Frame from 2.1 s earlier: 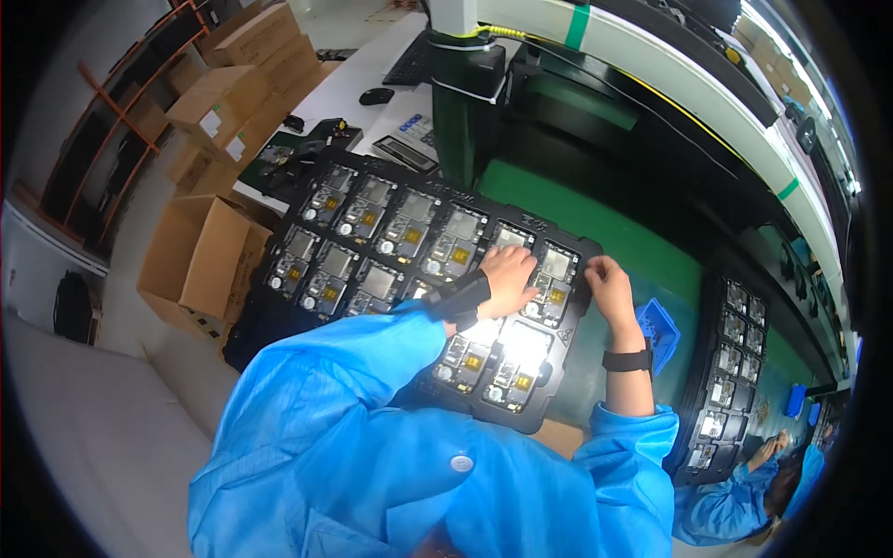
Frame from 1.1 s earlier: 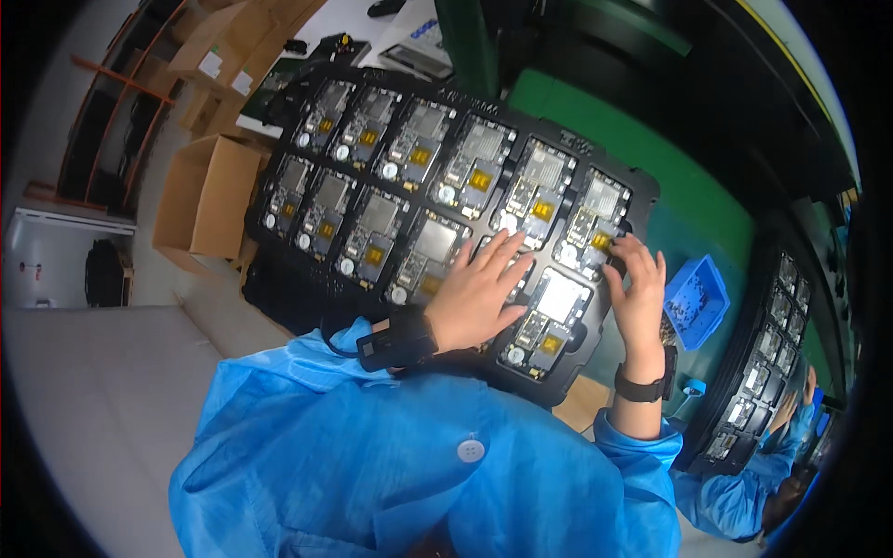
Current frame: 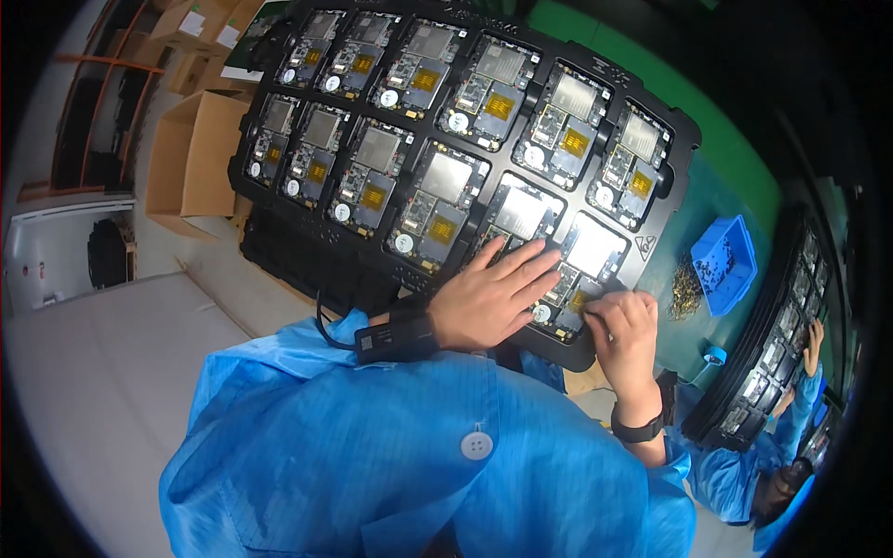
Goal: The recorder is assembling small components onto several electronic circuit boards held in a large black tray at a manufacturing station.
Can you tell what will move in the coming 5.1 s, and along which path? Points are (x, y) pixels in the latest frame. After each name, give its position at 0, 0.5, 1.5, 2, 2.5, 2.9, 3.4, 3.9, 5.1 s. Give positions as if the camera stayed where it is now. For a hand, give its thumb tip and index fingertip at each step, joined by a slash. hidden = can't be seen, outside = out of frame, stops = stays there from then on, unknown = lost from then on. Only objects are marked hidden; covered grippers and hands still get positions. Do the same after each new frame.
left hand: (525, 318)/(556, 276) (516, 315)/(540, 272) (476, 249)/(500, 219) (506, 238)/(523, 198) (513, 176)/(520, 167) (513, 167)/(514, 164) (499, 181)/(510, 162) unknown
right hand: (593, 314)/(598, 307) (581, 323)/(586, 312) (501, 377)/(489, 353) (608, 202)/(610, 183) (565, 182)/(560, 170) (549, 218)/(549, 184) (533, 248)/(542, 192) (540, 251)/(546, 194) (561, 271)/(567, 217)

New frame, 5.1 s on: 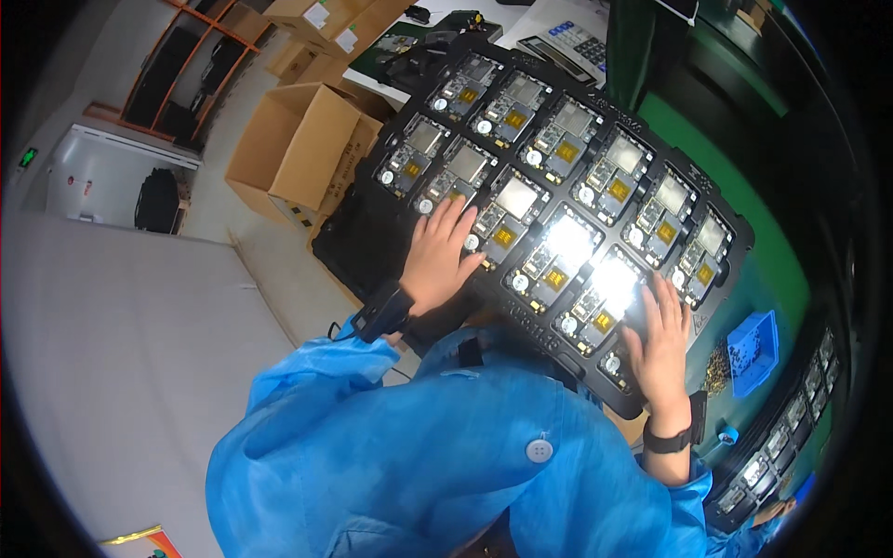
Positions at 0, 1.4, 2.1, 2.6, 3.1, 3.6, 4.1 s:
left hand: (478, 256)/(474, 210) (548, 331)/(550, 324) (548, 320)/(553, 316) (541, 324)/(548, 324) (552, 327)/(549, 323) (541, 327)/(546, 322) (545, 323)/(546, 321)
right hand: (632, 333)/(647, 289) (589, 383)/(600, 364) (610, 382)/(616, 376) stops

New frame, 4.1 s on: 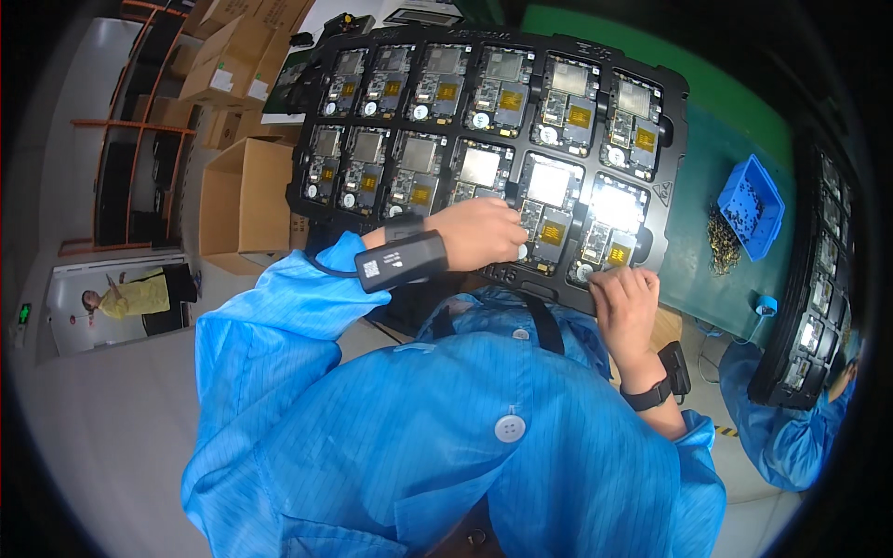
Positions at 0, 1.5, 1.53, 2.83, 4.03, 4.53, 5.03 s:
left hand: (503, 258)/(504, 256) (513, 249)/(528, 236) (517, 249)/(532, 236) (535, 246)/(532, 238) (367, 242)/(377, 264) (368, 234)/(380, 255) (367, 228)/(376, 250)
right hand: (597, 285)/(597, 281) (585, 291)/(585, 282) (586, 291)/(585, 283) (595, 290)/(587, 282) (414, 212)/(408, 211) stops

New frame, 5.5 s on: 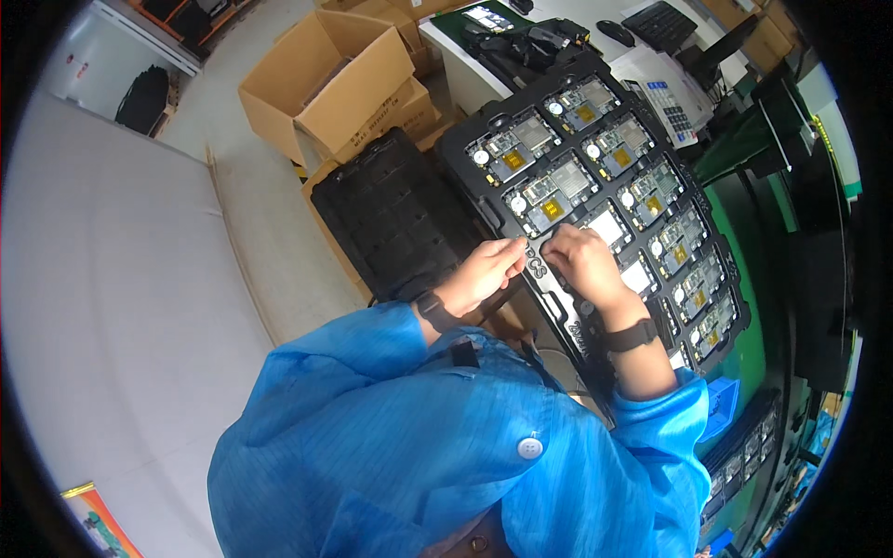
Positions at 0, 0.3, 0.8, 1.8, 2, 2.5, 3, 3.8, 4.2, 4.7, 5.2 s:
small gold electronic component: hidden hidden hidden hidden (543, 237) (515, 234) (485, 206) hidden hidden hidden hidden
left hand: (521, 240)/(521, 267) (521, 236)/(521, 263) (522, 236)/(522, 260) (534, 250)/(532, 239) (531, 243)/(525, 235) (515, 227)/(517, 236) (482, 207)/(473, 212) (448, 196)/(447, 221) unknown
right hand: (553, 257)/(554, 253) (549, 256)/(551, 254) (564, 258)/(565, 254) (568, 242)/(569, 238) (569, 240)/(568, 237) (567, 241)/(568, 237) (612, 293)/(612, 290) (526, 201)/(523, 196) (521, 205)/(519, 200) (531, 200)/(532, 203) (488, 206)/(484, 197)

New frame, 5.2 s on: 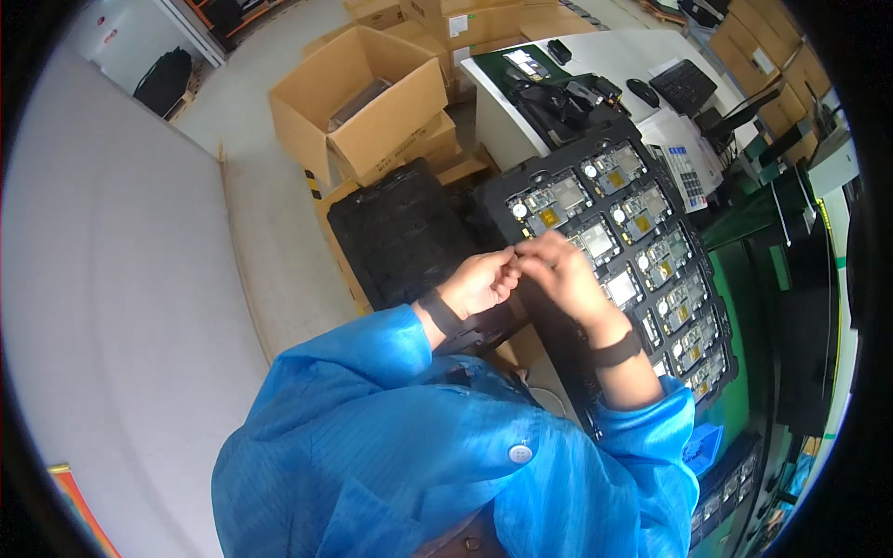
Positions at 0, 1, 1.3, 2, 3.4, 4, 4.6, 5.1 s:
left hand: (508, 248)/(517, 260) (471, 251)/(475, 268) (473, 250)/(477, 268) (468, 250)/(471, 267) (495, 239)/(501, 259) (497, 251)/(504, 264) (484, 288)/(491, 295) (683, 462)/(679, 471)
right hand: (528, 263)/(526, 254) (520, 213)/(519, 209) (518, 211)/(519, 210) (523, 206)/(520, 202) (526, 229)/(525, 231) (563, 225)/(589, 193) (568, 350)/(578, 320) (572, 505)/(570, 494)

